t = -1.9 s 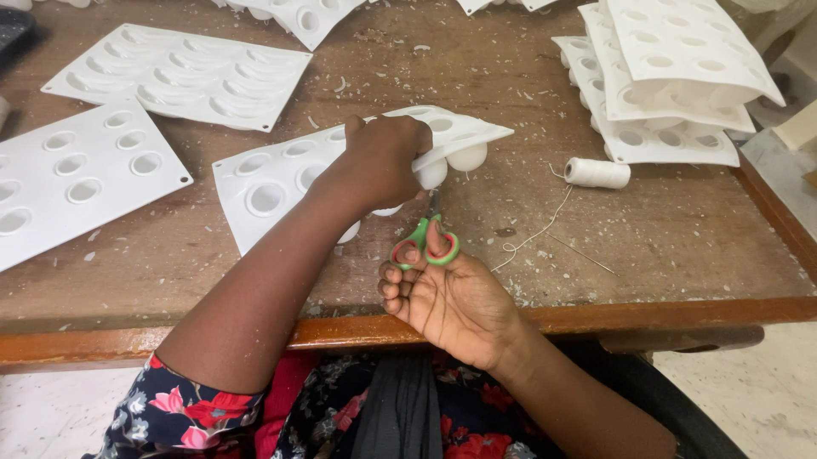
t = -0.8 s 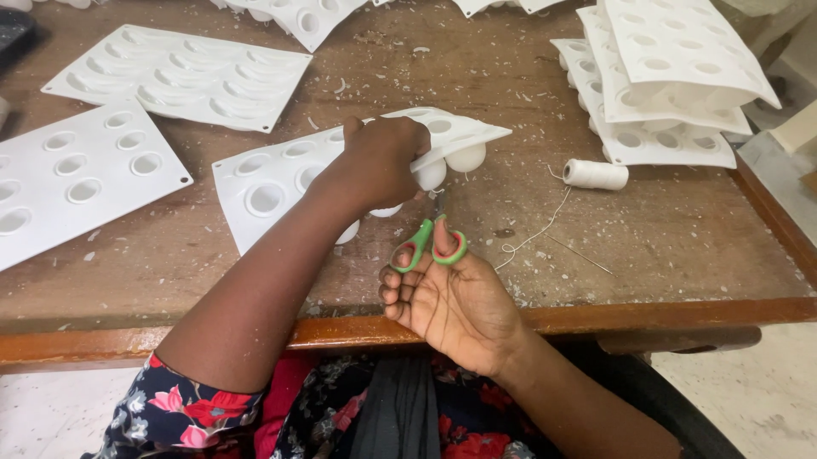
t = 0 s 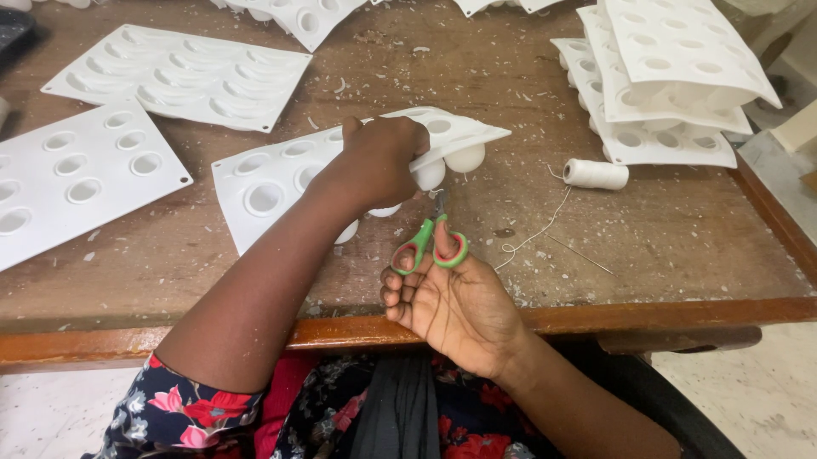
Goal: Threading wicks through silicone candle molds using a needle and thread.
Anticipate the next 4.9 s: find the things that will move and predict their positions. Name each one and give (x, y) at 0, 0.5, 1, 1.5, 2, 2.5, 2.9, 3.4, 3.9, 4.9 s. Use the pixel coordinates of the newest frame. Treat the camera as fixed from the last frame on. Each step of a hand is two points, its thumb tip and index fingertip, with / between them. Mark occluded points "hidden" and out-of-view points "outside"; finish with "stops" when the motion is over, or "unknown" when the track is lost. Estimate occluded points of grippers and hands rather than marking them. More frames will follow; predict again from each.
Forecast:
green-handled scissors: (433, 232) (433, 234) (511, 184) (528, 170) (510, 174) (510, 174) (510, 174) (510, 174) (510, 174) hidden
long metal needle: (581, 255) (581, 255) (581, 255) (581, 255) (540, 228) (502, 203) (497, 224) hidden hidden (461, 147)
white wick thread: (530, 237) (530, 237) (530, 237) (530, 237) (530, 237) (530, 237) (530, 237) (438, 298) (443, 297) (464, 269)
left hand: (413, 197)/(415, 171) (413, 195)/(415, 171) (419, 200)/(422, 171) (427, 203)/(426, 159) (443, 180)/(448, 180) (461, 210)/(464, 199) (489, 210)/(497, 191) (470, 103)/(467, 96) (433, 67)/(434, 57) (466, 166)/(466, 169)
right hand: (449, 219)/(414, 267) (439, 226)/(427, 271) (499, 220)/(497, 225) (542, 180)/(558, 157) (553, 248)/(560, 242) (506, 192)/(498, 194) (510, 165)/(496, 175) (412, 219)/(409, 212) (399, 230)/(408, 225) (481, 177)/(485, 157)

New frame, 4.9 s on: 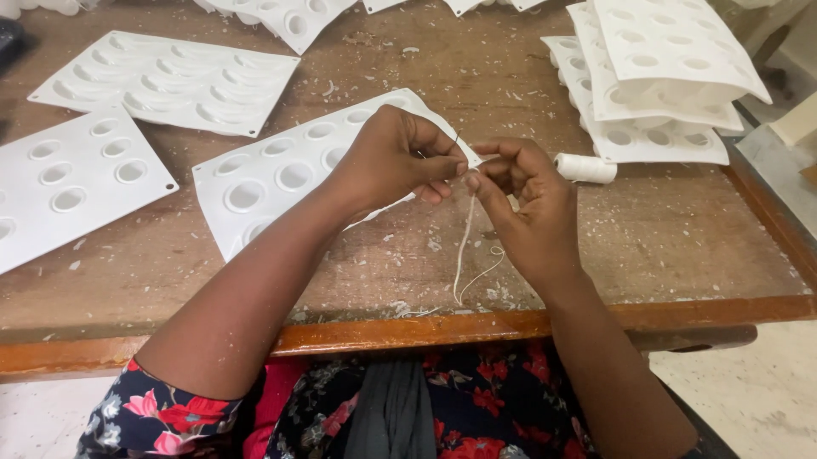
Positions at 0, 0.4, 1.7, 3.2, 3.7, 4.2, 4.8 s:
long metal needle: (454, 147) hidden (475, 158) (479, 165) stops
white wick thread: (460, 268) (441, 261) (492, 261) (489, 259) (510, 260) (506, 260) (502, 261)
left hand: (460, 165)/(460, 168) (455, 171)/(459, 169) (485, 178)/(473, 177) (488, 190)/(477, 185) stops
right hand: (475, 176)/(479, 156) (471, 178)/(472, 168) (502, 168)/(503, 156) (496, 168)/(499, 157) (494, 169)/(498, 157) (499, 171)/(500, 157) (496, 176)/(495, 161)

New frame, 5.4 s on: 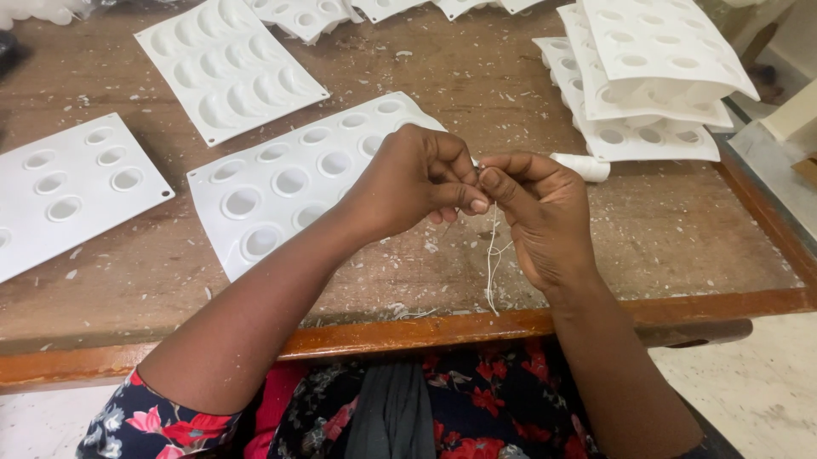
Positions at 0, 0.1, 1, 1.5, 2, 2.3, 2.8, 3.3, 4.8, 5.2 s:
white silicone mold with round cavities: (322, 171) (322, 171) (322, 171) (322, 171) (322, 171) (322, 171) (322, 171) (321, 165) (329, 155) (330, 155)
long metal needle: (475, 167) (474, 167) (464, 208) (474, 227) (517, 174) (563, 155) (438, 186) (424, 223) (384, 214) (385, 214)
white wick thread: (490, 261) (489, 261) (486, 263) (489, 261) (482, 260) (477, 258) (496, 273) (472, 307) (457, 325) (457, 325)
left hand: (483, 196)/(471, 193) (482, 199)/(469, 195) (482, 162)/(486, 152) (451, 154)/(465, 138) (456, 164)/(468, 154) (463, 166)/(468, 157) (393, 211)/(364, 173) (359, 230)/(350, 209) (340, 144)/(337, 159) (338, 143)/(334, 158)
right hand: (490, 177)/(488, 164) (490, 178)/(485, 166) (496, 174)/(492, 172) (482, 182)/(482, 155) (486, 194)/(478, 181) (501, 180)/(498, 174) (484, 189)/(473, 185) (436, 234)/(417, 213) (404, 243)/(388, 207) (404, 243)/(383, 208)

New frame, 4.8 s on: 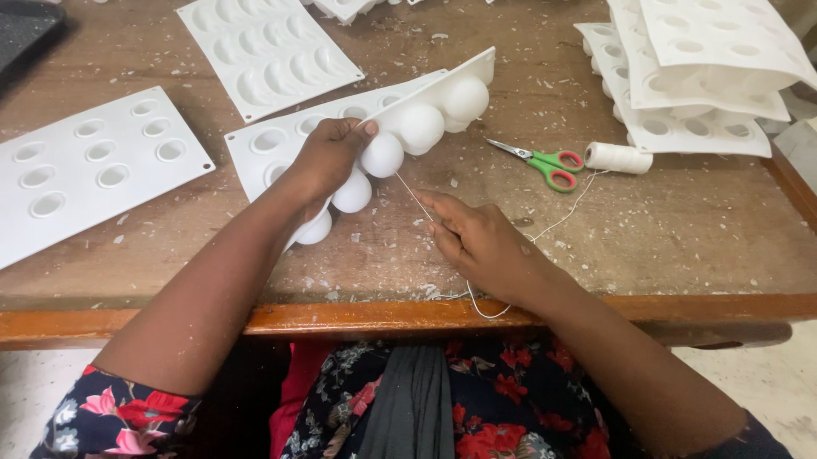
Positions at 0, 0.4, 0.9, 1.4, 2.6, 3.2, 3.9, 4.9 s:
white silicone mold with round cavities: (364, 134) (365, 133) (364, 132) (351, 134) (357, 142) stops
long metal needle: (415, 198) (416, 197) (415, 196) (406, 176) (399, 185) hidden hidden hidden
white wick thread: (485, 314) (486, 314) (483, 310) (469, 293) (467, 262) stops
left hand: (373, 125)/(368, 141) (371, 124)/(366, 139) (371, 124)/(368, 142) (381, 182)/(367, 130) (385, 181)/(387, 146) (387, 192)/(400, 153) (377, 197)/(399, 155) (385, 200)/(392, 133)
right hand: (434, 228)/(419, 191) (434, 228)/(414, 191) (437, 224)/(414, 182) (426, 196)/(403, 178) (399, 179)/(393, 174) (430, 165)/(396, 134) (417, 168)/(404, 144) (411, 165)/(398, 160)

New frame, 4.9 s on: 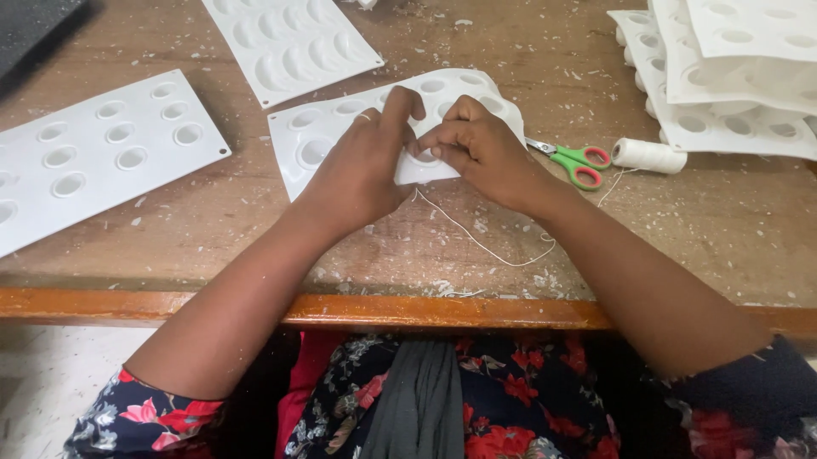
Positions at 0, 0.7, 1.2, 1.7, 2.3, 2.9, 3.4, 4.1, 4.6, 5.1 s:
green-handled scissors: (568, 158) (568, 158) (568, 158) (568, 158) (568, 158) (568, 158) (568, 158) (568, 158) (568, 158) (586, 168)
long metal needle: hidden (426, 149) (443, 143) (471, 185) (450, 186) (446, 203) (461, 208) (579, 229) (678, 246) (678, 246)
white wick thread: (492, 252) (498, 255) (497, 238) (438, 201) (433, 201) (433, 199) (439, 205) (529, 242) stops
left hand: (409, 189)/(420, 120) (413, 182)/(411, 117) (409, 188)/(415, 141) (415, 187)/(422, 145) (412, 194)/(419, 140) (414, 183)/(419, 138) (414, 186)/(419, 140) (421, 191)/(418, 140) (423, 193)/(428, 146) (424, 194)/(425, 144)
right hand: (436, 154)/(423, 148) (426, 151)/(428, 148) (456, 100)/(454, 109) (468, 213)/(462, 196) (447, 206)/(446, 195) (450, 217)/(456, 209) (463, 238)/(468, 228) (633, 220)/(618, 208) (610, 177)/(614, 151) (590, 192)/(614, 183)

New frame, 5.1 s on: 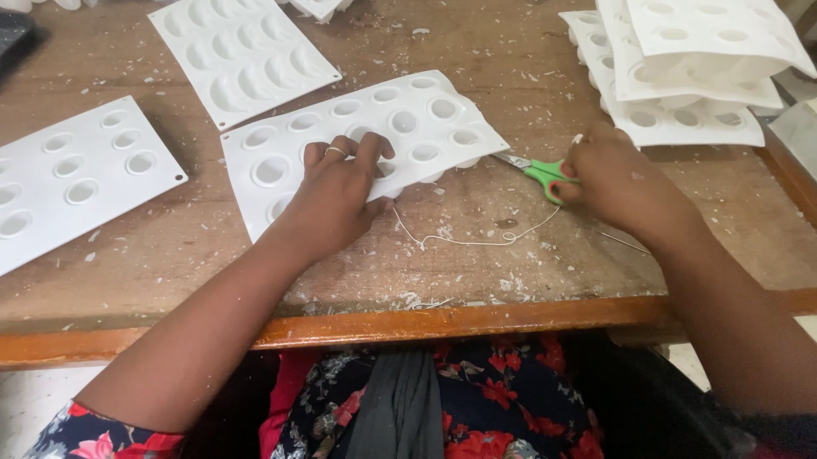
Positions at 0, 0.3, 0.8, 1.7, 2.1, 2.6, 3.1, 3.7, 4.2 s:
green-handled scissors: (541, 171) (626, 141) (488, 224) (380, 230) (379, 229) (386, 233) (507, 120) (522, 156) (517, 151)
left hand: (388, 207)/(385, 158) (387, 193)/(389, 149) (377, 182)/(392, 137) (382, 165)/(388, 112) (383, 167)/(386, 116) (381, 172)/(387, 119) (384, 205)/(400, 162) (386, 207)/(402, 164) (389, 209)/(406, 171)
right hand: (548, 193)/(570, 183) (616, 185)/(590, 191) (485, 241)/(464, 261) (400, 204)/(354, 257) (394, 208)/(366, 259) (391, 216)/(369, 264) (507, 157)/(539, 176) (550, 173)/(550, 164) (595, 229)/(601, 231)

